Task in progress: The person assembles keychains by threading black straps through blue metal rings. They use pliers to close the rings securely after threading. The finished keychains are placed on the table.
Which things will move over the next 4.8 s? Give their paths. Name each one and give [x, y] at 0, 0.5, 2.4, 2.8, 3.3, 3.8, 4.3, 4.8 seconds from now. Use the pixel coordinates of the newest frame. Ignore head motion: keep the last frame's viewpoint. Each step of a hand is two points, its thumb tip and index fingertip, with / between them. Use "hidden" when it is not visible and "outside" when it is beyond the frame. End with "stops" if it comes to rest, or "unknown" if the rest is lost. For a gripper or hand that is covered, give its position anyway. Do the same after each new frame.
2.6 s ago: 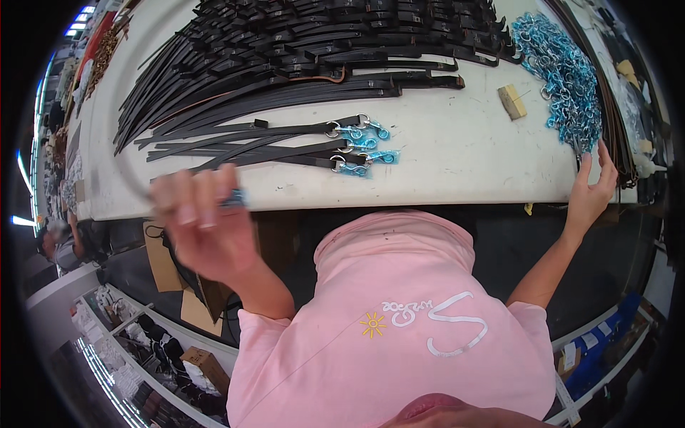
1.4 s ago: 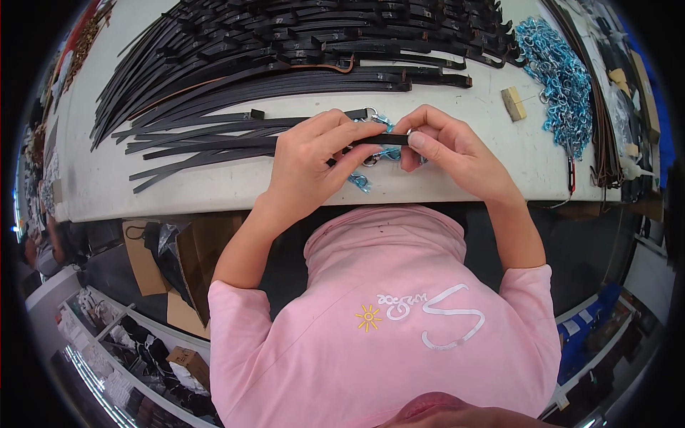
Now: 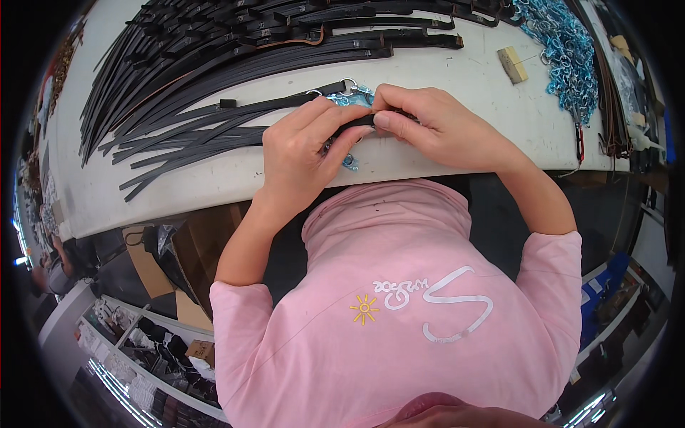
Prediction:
black strap with blue clasp: [353, 123] [349, 128] [342, 130] [334, 132] [308, 123] [205, 131] [275, 95] [288, 89]
left hand: [361, 132]/[361, 111] [363, 136]/[361, 115] [366, 129]/[364, 107] [361, 131]/[359, 113] [326, 129]/[316, 117] [197, 121]/[190, 110] [195, 102]/[193, 90] [255, 49]/[256, 34]
right hand: [380, 121]/[388, 122] [380, 117]/[385, 127] [382, 117]/[385, 123] [372, 120]/[385, 130] [368, 120]/[380, 123] [386, 107]/[384, 93] [364, 107]/[357, 89] [502, 13]/[506, 13]

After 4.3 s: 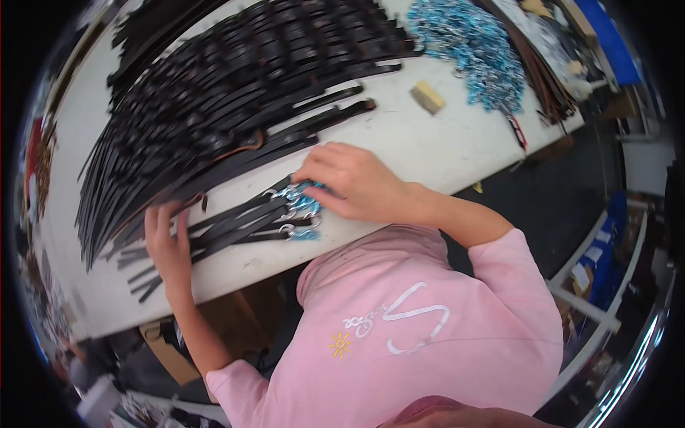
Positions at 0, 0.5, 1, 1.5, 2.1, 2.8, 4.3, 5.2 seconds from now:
black strap with folded end: hidden hidden outside [350, 90] [263, 216] [269, 169] [293, 203] [314, 212]
blue metal clasp with ring: hidden hidden hidden hidden [369, 122] [302, 182] [326, 180] [341, 197]
left hand: [180, 213]/[175, 204] [214, 169]/[211, 156] [424, 0]/outside unknown
right hand: [311, 190]/[301, 178] [403, 51]/[409, 47] outside [462, 72]/[457, 70] [395, 107]/[364, 111] [307, 171]/[300, 170] [327, 185]/[327, 170] [329, 202]/[322, 194]

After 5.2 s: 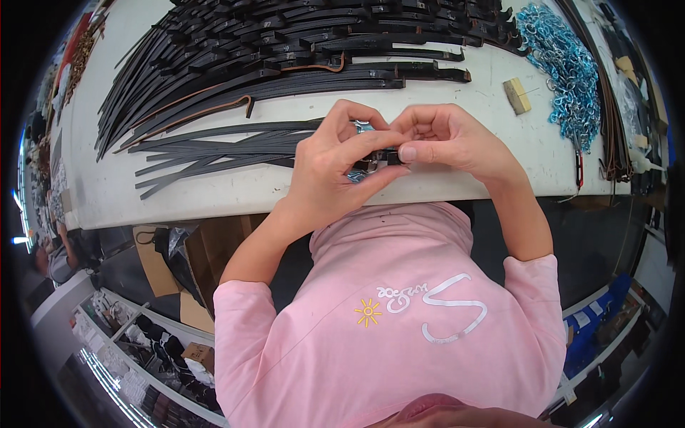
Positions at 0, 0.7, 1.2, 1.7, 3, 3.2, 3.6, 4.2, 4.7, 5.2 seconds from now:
black strap with folded end: [377, 157] [365, 137] [388, 139] [383, 136] [358, 137] [358, 136] [357, 136] [358, 140] stops
blue metal clasp with ring: [412, 153] [416, 138] [421, 143] [419, 143] [415, 142] [414, 141] [413, 141] [403, 132] stops
left hand: [397, 170]/[401, 138] [378, 148]/[379, 130] [381, 138]/[383, 140] [377, 138]/[378, 138] [369, 147]/[369, 126] [368, 145]/[369, 124] [369, 145]/[368, 126] [371, 146]/[373, 128] stops
right hand: [400, 152]/[391, 142] [402, 135]/[398, 141] [397, 135]/[395, 141] [395, 133]/[395, 138] [386, 132]/[390, 140] [386, 132]/[391, 140] [385, 133]/[389, 141] [380, 136]/[386, 143] [393, 138]/[387, 139] [391, 142]/[385, 139]

